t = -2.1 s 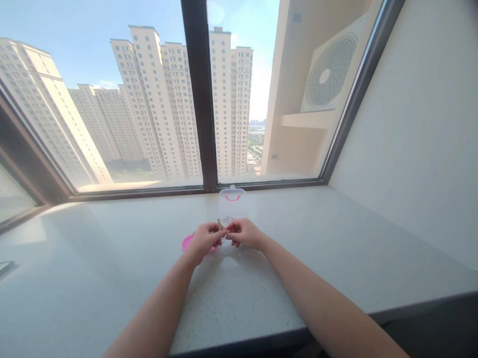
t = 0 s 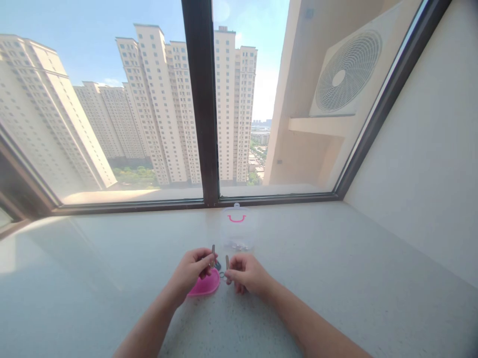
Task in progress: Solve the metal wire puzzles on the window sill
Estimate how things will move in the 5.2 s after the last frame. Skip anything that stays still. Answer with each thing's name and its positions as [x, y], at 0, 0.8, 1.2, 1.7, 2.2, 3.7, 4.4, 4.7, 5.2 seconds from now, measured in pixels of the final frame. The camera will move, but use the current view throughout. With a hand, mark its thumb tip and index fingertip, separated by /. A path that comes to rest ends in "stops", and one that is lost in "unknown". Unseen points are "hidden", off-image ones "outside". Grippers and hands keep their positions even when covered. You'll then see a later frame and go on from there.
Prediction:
slim beige hair clip: [214, 252] [217, 253] [221, 254] [218, 256] [217, 257] [215, 257] [213, 259] [215, 262] [217, 265]
slim beige hair clip: [227, 263] [227, 264] [224, 265] [226, 272] [227, 270] [227, 267] [227, 273] stops
left hand: [217, 255]/[217, 262] [221, 258]/[221, 263] [224, 259]/[224, 264] [224, 263]/[217, 263] [220, 256]/[222, 261] [216, 264]/[222, 265] [215, 267]/[224, 262] [215, 267]/[224, 261] [217, 263]/[225, 262]
right hand: [224, 273]/[230, 273] [227, 274]/[230, 273] [228, 283]/[226, 280] [227, 282]/[228, 278] [227, 278]/[229, 276] [230, 280]/[229, 276] [231, 286]/[230, 277] [232, 286]/[232, 277] [233, 280]/[232, 274]

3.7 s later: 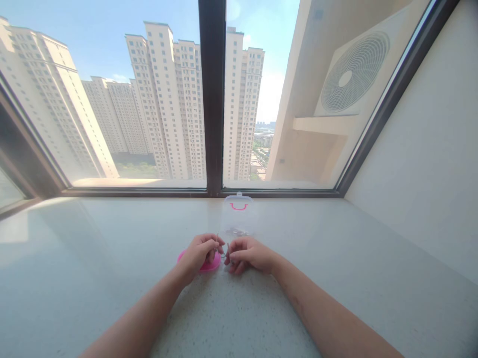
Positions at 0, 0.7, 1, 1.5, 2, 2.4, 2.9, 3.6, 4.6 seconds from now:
slim beige hair clip: [217, 239] [215, 240] [217, 242] [219, 245] [219, 247] [219, 247] [220, 247] [220, 249] [217, 240]
slim beige hair clip: [228, 249] [228, 253] [227, 255] [230, 254] [234, 258] [234, 257] [234, 256] [235, 259] [232, 252]

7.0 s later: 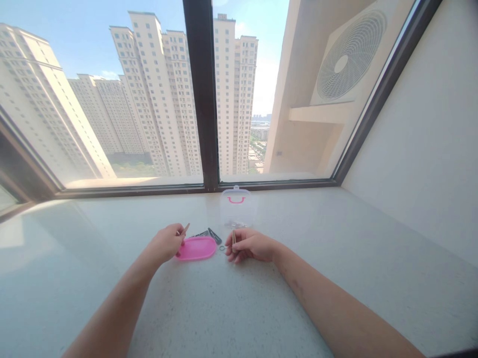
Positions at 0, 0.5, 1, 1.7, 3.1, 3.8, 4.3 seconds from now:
slim beige hair clip: [185, 230] [178, 225] [208, 225] [220, 238] [221, 242] stops
pink oval plastic tray: [196, 249] [180, 242] [189, 236] stops
left hand: [183, 237]/[185, 240] [174, 231]/[177, 234] [211, 231]/[211, 231] [227, 246]/[225, 248] [227, 253]/[225, 245] [228, 255]/[225, 252] [228, 255]/[224, 252]

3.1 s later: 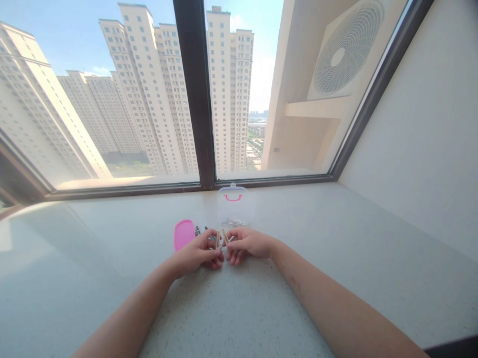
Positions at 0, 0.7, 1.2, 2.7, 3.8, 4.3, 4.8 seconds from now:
left hand: [223, 251]/[222, 243] [225, 253]/[221, 250] [225, 253]/[221, 250] [225, 258]/[221, 254] [225, 254]/[224, 252] stops

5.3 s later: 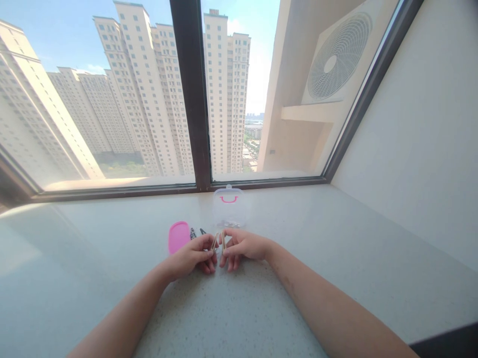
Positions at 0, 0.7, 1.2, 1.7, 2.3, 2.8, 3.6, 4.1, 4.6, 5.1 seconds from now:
left hand: [219, 253]/[218, 250] [219, 254]/[216, 244] [219, 253]/[220, 236] [219, 255]/[219, 240] [219, 257]/[222, 236] stops
right hand: [224, 255]/[221, 246] [227, 257]/[225, 245] [227, 259]/[222, 244] [226, 257]/[225, 244] [226, 262]/[225, 244] stops

